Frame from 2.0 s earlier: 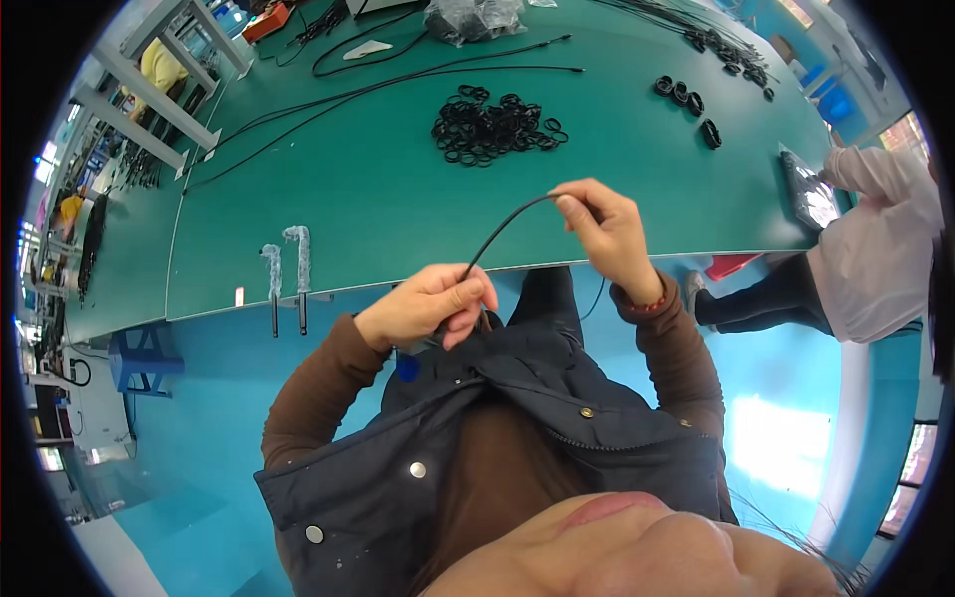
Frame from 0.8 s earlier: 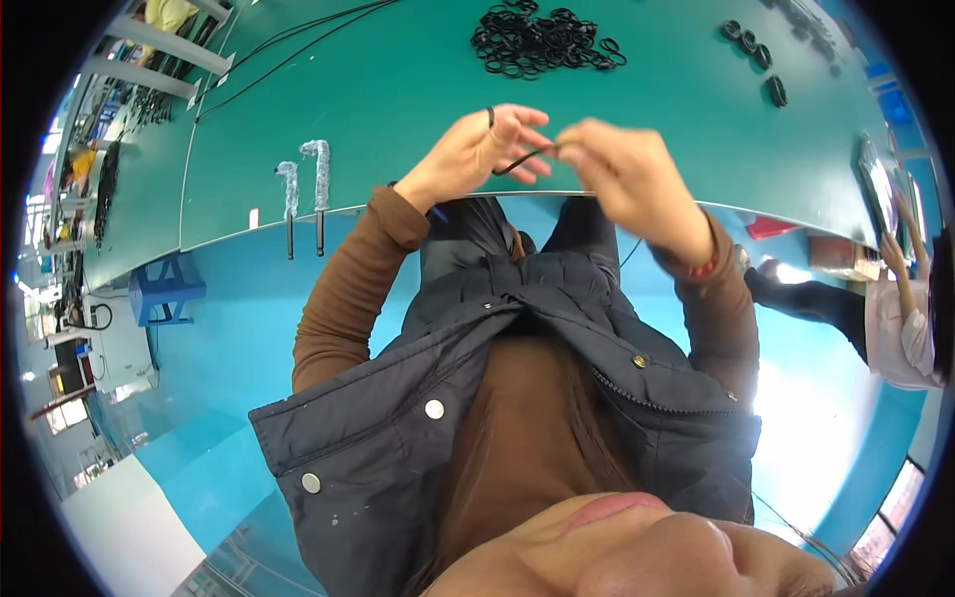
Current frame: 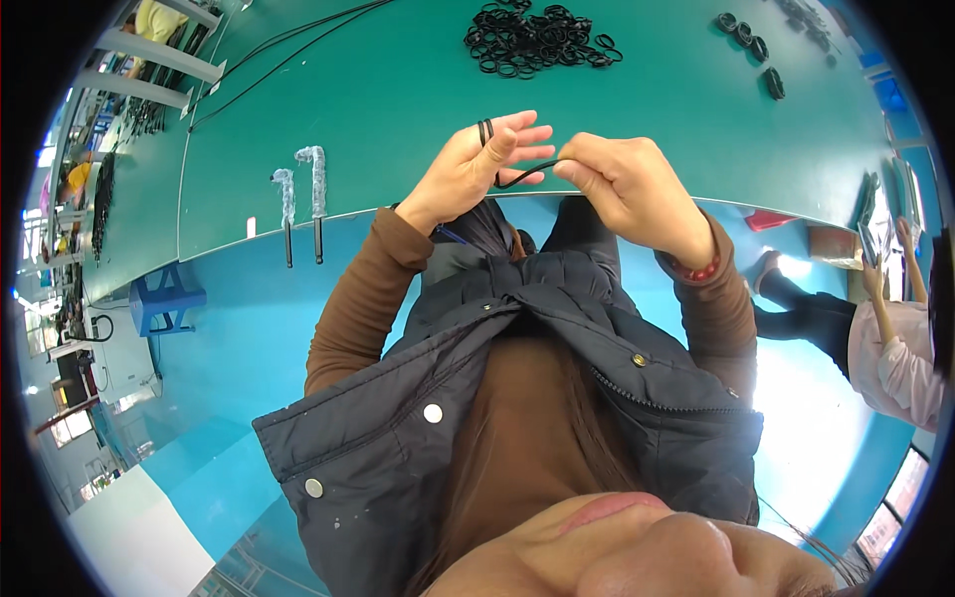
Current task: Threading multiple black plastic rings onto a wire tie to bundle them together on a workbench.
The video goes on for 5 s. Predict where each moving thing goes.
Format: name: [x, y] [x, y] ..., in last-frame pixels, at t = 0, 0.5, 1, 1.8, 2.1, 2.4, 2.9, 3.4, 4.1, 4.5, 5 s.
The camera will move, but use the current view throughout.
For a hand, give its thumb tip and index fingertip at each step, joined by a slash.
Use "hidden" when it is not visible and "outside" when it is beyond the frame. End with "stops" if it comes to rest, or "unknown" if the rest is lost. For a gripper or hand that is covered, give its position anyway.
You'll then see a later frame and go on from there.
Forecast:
black cable: [530, 170] [496, 167] [519, 191] [491, 137] [519, 158] [491, 164] [492, 143] [470, 143] [519, 163] [532, 169] [531, 153]
left hand: [504, 119]/[530, 111] [423, 66]/[471, 70] [503, 128]/[534, 114] [463, 82]/[509, 65] [537, 157]/[561, 140] [507, 135]/[561, 158] [512, 134]/[531, 116] [455, 94]/[507, 82] [536, 164]/[563, 172] [553, 184]/[579, 182] [554, 177]/[567, 177]
right hand: [561, 179]/[575, 180] [562, 244]/[582, 243] [576, 161]/[580, 156] [562, 231]/[554, 202] [556, 146]/[563, 131] [551, 143]/[545, 152] [578, 182]/[583, 178] [551, 203]/[547, 198] [549, 132]/[510, 134] [568, 162]/[501, 156] [517, 170]/[513, 163]

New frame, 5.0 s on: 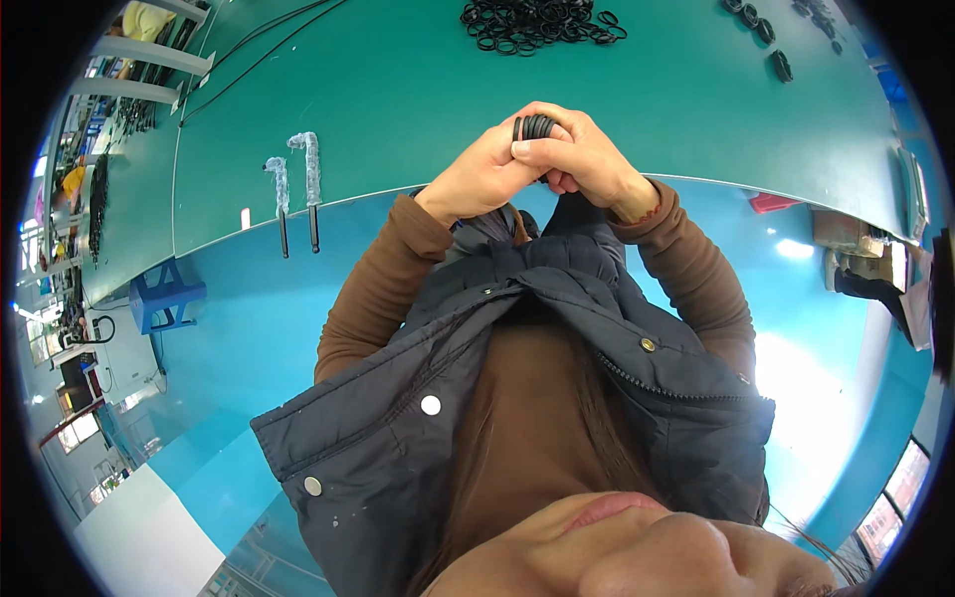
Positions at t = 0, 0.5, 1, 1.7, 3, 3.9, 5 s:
black cable: [533, 131] [542, 121] [549, 111] [556, 129] [557, 131] [563, 147] [557, 138]
left hand: [558, 156]/[571, 156] [560, 145]/[577, 126] [542, 135]/[546, 120] [557, 155]/[569, 162] [559, 160]/[568, 149] [551, 151]/[559, 155] [563, 172]/[569, 172]
right hand: [518, 149]/[514, 142] [523, 125]/[521, 128] [533, 102]/[525, 112] [569, 118]/[554, 85] [531, 127]/[527, 132] [547, 112]/[531, 126] [537, 122]/[526, 124]

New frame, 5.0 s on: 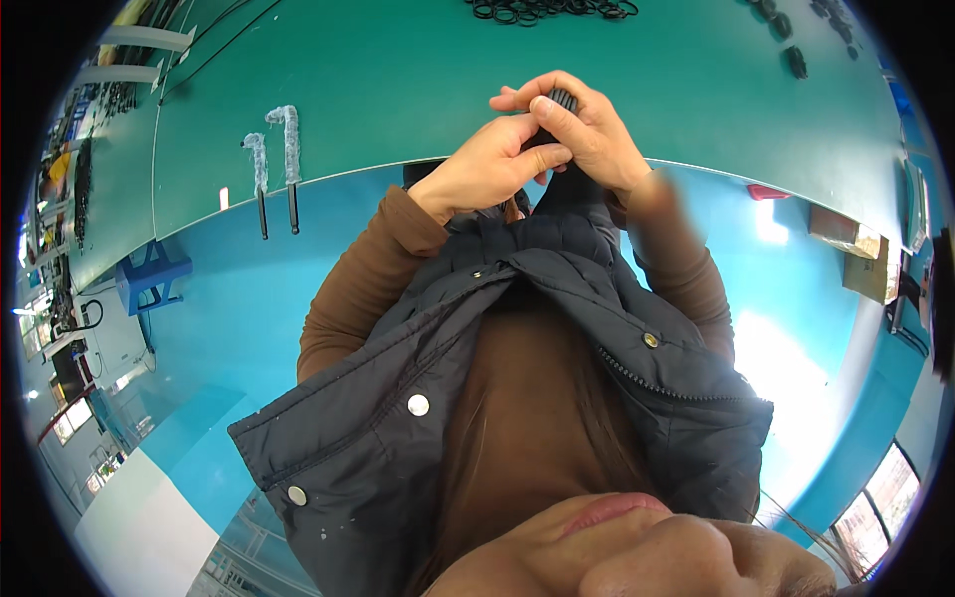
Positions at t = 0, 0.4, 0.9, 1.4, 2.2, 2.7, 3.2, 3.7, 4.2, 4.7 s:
black cable: [555, 116] [559, 109] [556, 101] [544, 102] [531, 62] [537, 44] [533, 69] [564, 112] [528, 87] [538, 100]
small black elastic ring: hidden hidden hidden hidden [629, 15] [558, 61] [564, 116] [557, 123] [527, 101] hidden
left hand: [560, 153]/[566, 153] [556, 152]/[560, 157] [561, 135]/[569, 140] [551, 133]/[559, 132] [541, 93]/[547, 105] [548, 64]/[557, 65] [544, 94]/[549, 109] [559, 137]/[558, 141] [533, 110]/[543, 130] [544, 119]/[555, 141]
right hand: [535, 99]/[522, 100] [531, 108]/[515, 96] [569, 95]/[549, 63] [557, 108]/[536, 67] [639, 19]/[638, 11] [569, 66]/[562, 71] [580, 124]/[549, 87] [578, 124]/[552, 84] [589, 65]/[574, 58] [552, 97]/[536, 83]

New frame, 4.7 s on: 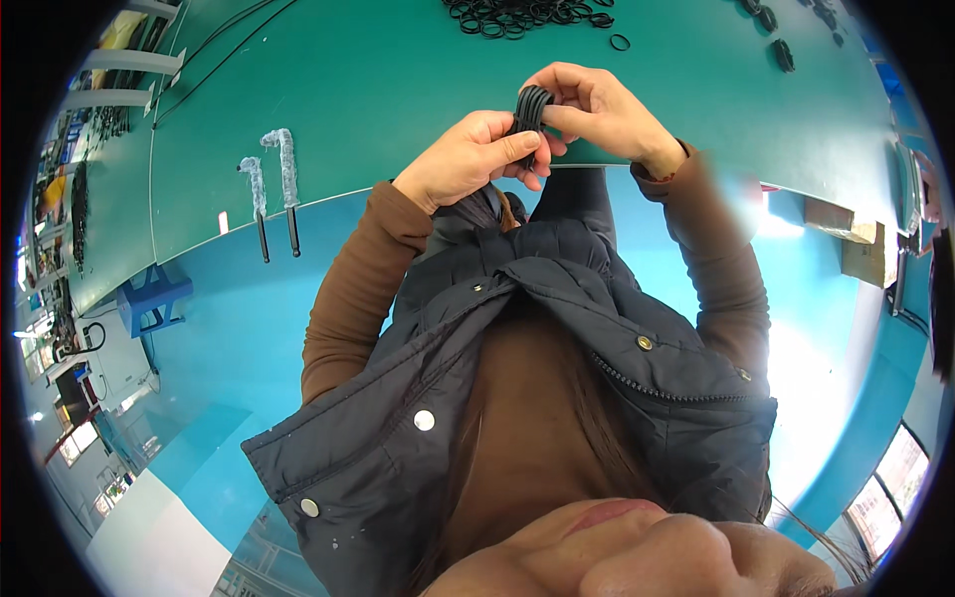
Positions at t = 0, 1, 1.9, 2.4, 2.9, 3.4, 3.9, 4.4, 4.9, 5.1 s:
black cable: [530, 116] [553, 112] [801, 87] [794, 58] stops
black cable: [286, 7] [286, 7] [286, 7] outside outside hidden outside [647, 288] [535, 140] [484, 204]
left hand: [536, 135]/[548, 156] [532, 125]/[539, 125] [468, 63]/[477, 61] outside outside outside [278, 22]/[276, 30] [525, 173]/[539, 264] [482, 169]/[527, 249] [377, 74]/[471, 118]
right hand: [543, 111]/[527, 97] [553, 89]/[538, 77] [787, 88]/[804, 93] [798, 41]/[801, 46] outside unknown

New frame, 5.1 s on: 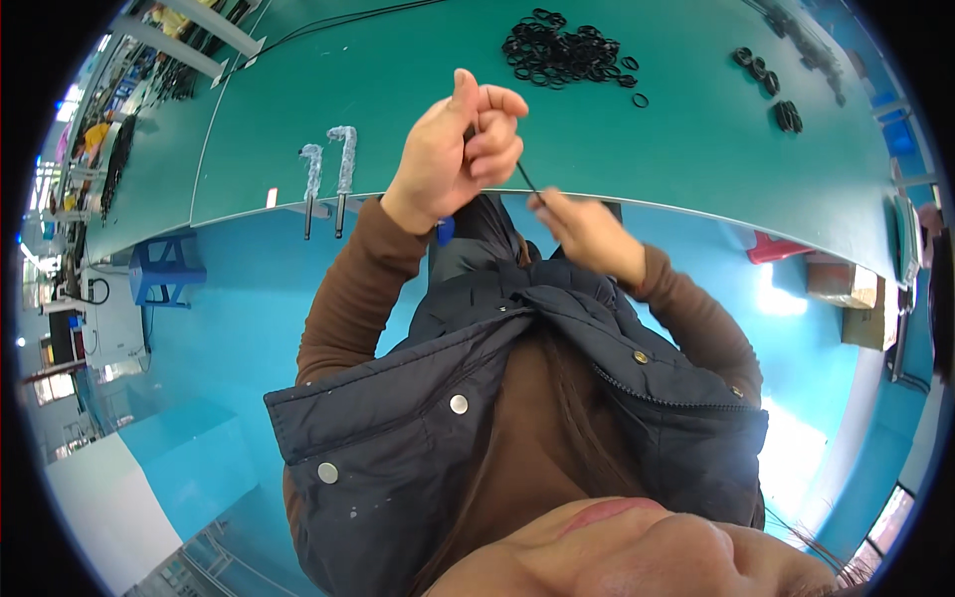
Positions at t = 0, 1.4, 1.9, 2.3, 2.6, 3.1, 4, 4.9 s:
black cable: [528, 182] [558, 161] [541, 163] [559, 159] [513, 152] [529, 172] [510, 136] [551, 169]
left hand: [464, 77]/[524, 122] [546, 155]/[577, 162] [498, 91]/[552, 99] [562, 165]/[594, 178] [508, 106]/[563, 118] [535, 149]/[578, 174] [492, 95]/[537, 90] [559, 162]/[589, 166]
right hand: [545, 214]/[546, 208] [587, 161]/[585, 152] [558, 205]/[556, 205] [577, 156]/[580, 153] [560, 224]/[556, 230] [570, 169]/[560, 178] [574, 235]/[570, 230] [586, 137]/[557, 143]

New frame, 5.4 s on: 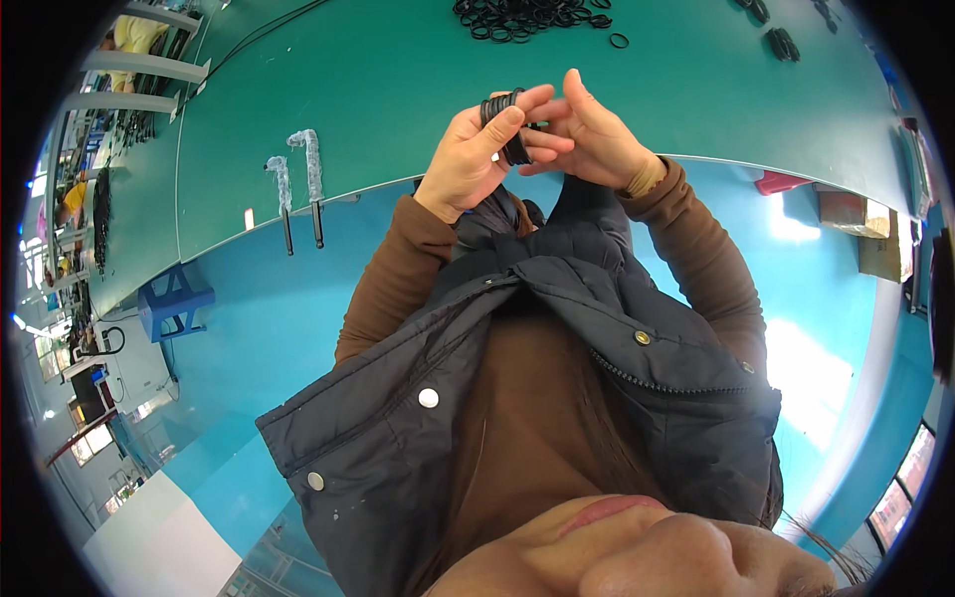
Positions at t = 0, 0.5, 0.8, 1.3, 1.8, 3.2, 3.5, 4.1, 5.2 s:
black cable: [506, 127] [519, 140] [520, 137] [503, 128] [511, 129] [521, 101] [513, 92] [537, 88] [525, 91]
left hand: [517, 105]/[552, 99] [536, 127]/[566, 113] [539, 128]/[569, 113] [513, 109]/[547, 85] [528, 124]/[559, 105] [534, 122]/[554, 118] [532, 113]/[541, 105] [500, 103]/[499, 77] [533, 114]/[554, 118]
right hand: [573, 70]/[509, 119] [542, 98]/[527, 76] [549, 58]/[496, 98] [545, 49]/[513, 77] [531, 88]/[508, 87] [500, 102]/[501, 98] [495, 93]/[494, 88] [513, 65]/[511, 72] [512, 88]/[491, 82]

